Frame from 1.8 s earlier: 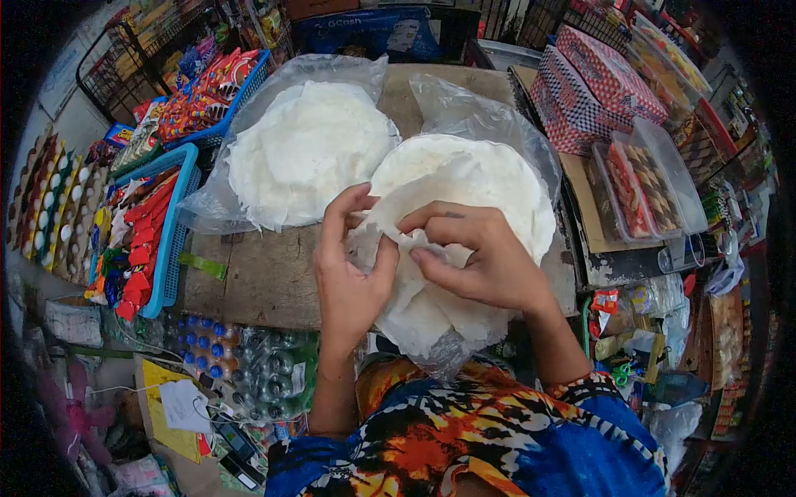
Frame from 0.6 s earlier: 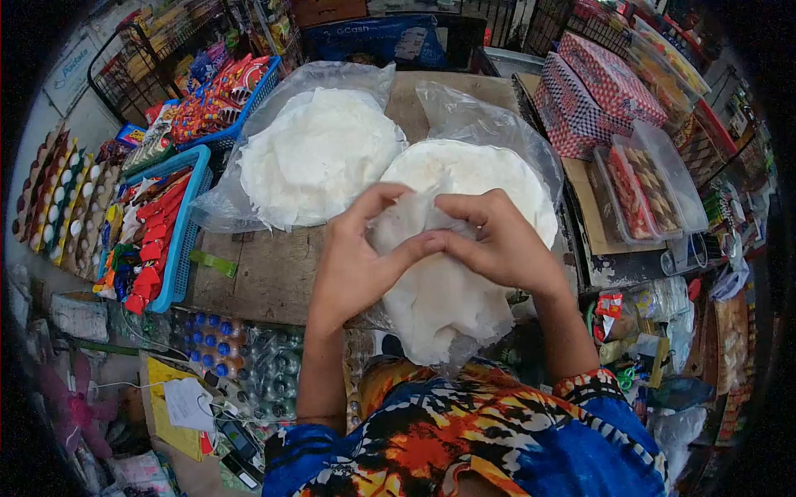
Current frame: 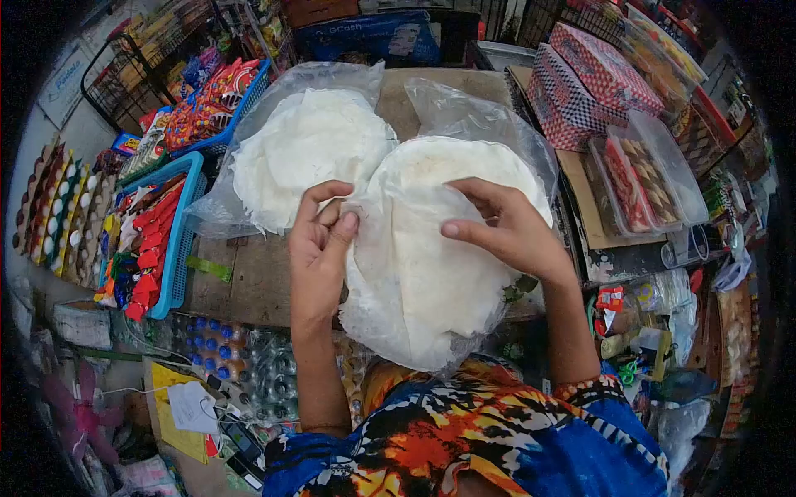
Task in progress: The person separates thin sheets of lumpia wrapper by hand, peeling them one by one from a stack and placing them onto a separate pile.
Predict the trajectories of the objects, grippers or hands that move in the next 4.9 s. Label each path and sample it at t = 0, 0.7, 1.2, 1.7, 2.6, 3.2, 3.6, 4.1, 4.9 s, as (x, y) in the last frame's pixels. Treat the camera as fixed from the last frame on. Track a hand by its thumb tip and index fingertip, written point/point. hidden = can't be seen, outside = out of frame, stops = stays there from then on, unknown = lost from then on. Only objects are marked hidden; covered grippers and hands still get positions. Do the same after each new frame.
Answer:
thin white lumpia wrapper: (417, 271) (400, 230) (425, 248) (434, 253) (313, 136) (312, 155) stops
thin white lumpia wrapper: (429, 271) (450, 234) (441, 248) (450, 253) (504, 211) (460, 212) (470, 209) (459, 213) (453, 227)
left hand: (355, 209)/(351, 195) (327, 197)/(324, 199) (382, 200)/(348, 141) (416, 186)/(399, 189) (282, 53)/(253, 45) (396, 142)/(407, 144) (431, 238)/(428, 170) (400, 255)/(386, 180) (389, 264)/(368, 193)
right hand: (445, 230)/(448, 202) (492, 167)/(490, 168) (463, 209)/(464, 194) (466, 181)/(464, 178) (541, 166)/(511, 166) (510, 190)/(511, 174) (468, 278)/(467, 256) (427, 257)/(446, 237) (421, 240)/(431, 229)

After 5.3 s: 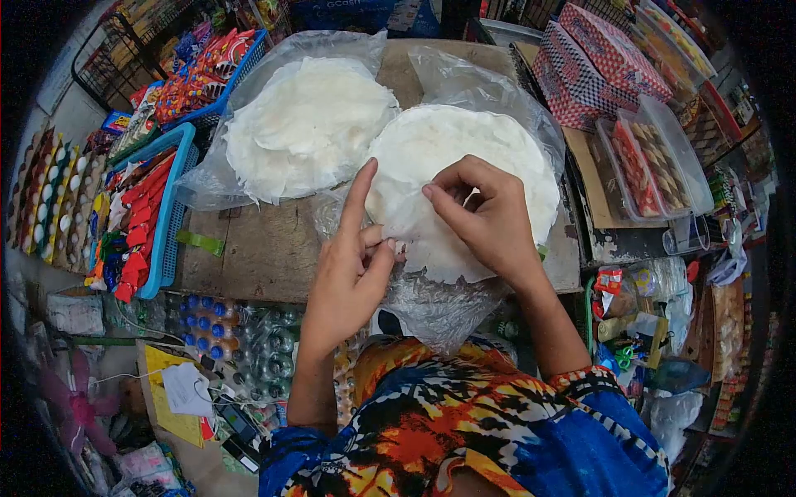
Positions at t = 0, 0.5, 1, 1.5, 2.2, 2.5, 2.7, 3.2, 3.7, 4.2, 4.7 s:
thin white lumpia wrapper: (454, 201) (437, 213) (439, 221) (441, 238) (435, 250) (442, 247) (443, 244) (438, 221) (454, 229) (448, 210) (464, 229)
left hand: (391, 244)/(365, 167) (372, 216)/(322, 155) (391, 232)/(345, 155) (392, 235)/(373, 173) (377, 209)/(364, 190) (405, 214)/(400, 176) (417, 209)/(420, 185) (364, 174)/(366, 168) (437, 191)/(408, 178) (363, 164)/(351, 175) (451, 194)/(427, 175)
right hand: (434, 195)/(439, 190) (457, 179)/(463, 187) (402, 204)/(420, 172) (439, 194)/(451, 195) (427, 211)/(450, 181) (435, 189)/(441, 181) (443, 193)/(445, 186) (477, 178)/(474, 177) (479, 172)/(454, 165) (503, 169)/(506, 170) (492, 172)/(475, 157)

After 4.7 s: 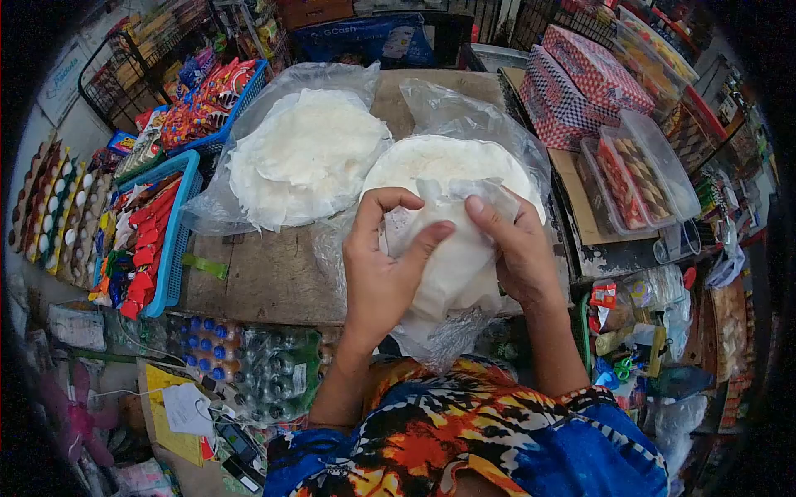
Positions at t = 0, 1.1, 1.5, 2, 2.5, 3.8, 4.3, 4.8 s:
thin white lumpia wrapper: (450, 252) (452, 253) (457, 253) (446, 224) (466, 236) (386, 161) (308, 146) (306, 156)
left hand: (437, 221)/(415, 204) (407, 207)/(404, 194) (434, 209)/(429, 201) (374, 194)/(375, 211) (452, 221)/(436, 203) (259, 112)/(257, 119) (230, 108)/(249, 116) (457, 200)/(464, 192)
right hand: (473, 199)/(459, 185) (473, 229)/(470, 215) (470, 200)/(461, 192) (528, 170)/(509, 157) (516, 175)/(506, 168) (352, 77)/(341, 94) (344, 82)/(351, 73) (533, 279)/(524, 259)

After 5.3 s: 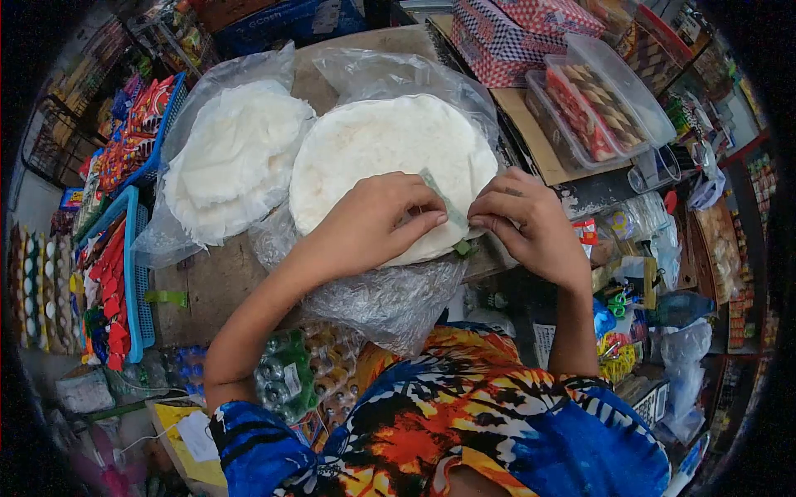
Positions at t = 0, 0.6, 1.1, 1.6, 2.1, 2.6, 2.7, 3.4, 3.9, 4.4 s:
thin white lumpia wrapper: (393, 168) (382, 164) (386, 161) (387, 154) (386, 156) (379, 162) (377, 160) (397, 148) (407, 128) (419, 122)
green leaf strip: (443, 200) (434, 188) hidden hidden hidden hidden hidden (449, 178) (465, 175) (467, 175)
left hand: (435, 221)/(435, 212) (431, 218)/(420, 206) (427, 212)/(413, 198) (397, 196)/(392, 182) (368, 200)/(353, 186) (328, 216)/(330, 177) (317, 218)/(325, 169) (299, 229)/(304, 216) (327, 181)/(323, 171) (340, 171)/(335, 133)
right hand: (485, 223)/(481, 215) (461, 181)/(463, 172) (454, 195)/(442, 177) (438, 187)/(420, 169) (401, 200)/(395, 175) (410, 159)/(399, 145) (404, 159)/(401, 146) (359, 124)/(367, 117) (398, 99)/(410, 90) (397, 92)/(411, 78)

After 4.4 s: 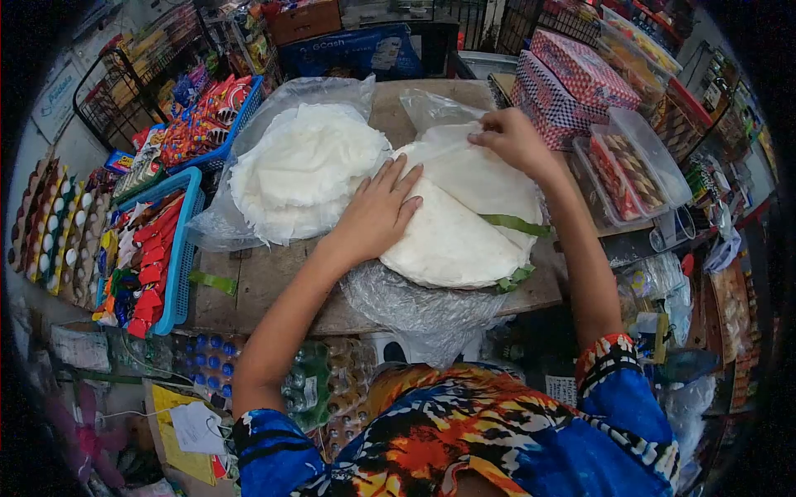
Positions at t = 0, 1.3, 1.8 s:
thin white lumpia wrapper: (479, 171) (502, 193) (504, 169)
left hand: (416, 201)/(415, 168) (494, 175)/(501, 168) (504, 195)/(500, 149)
right hand: (471, 142)/(481, 132) (517, 226)/(521, 195) (520, 151)/(517, 136)

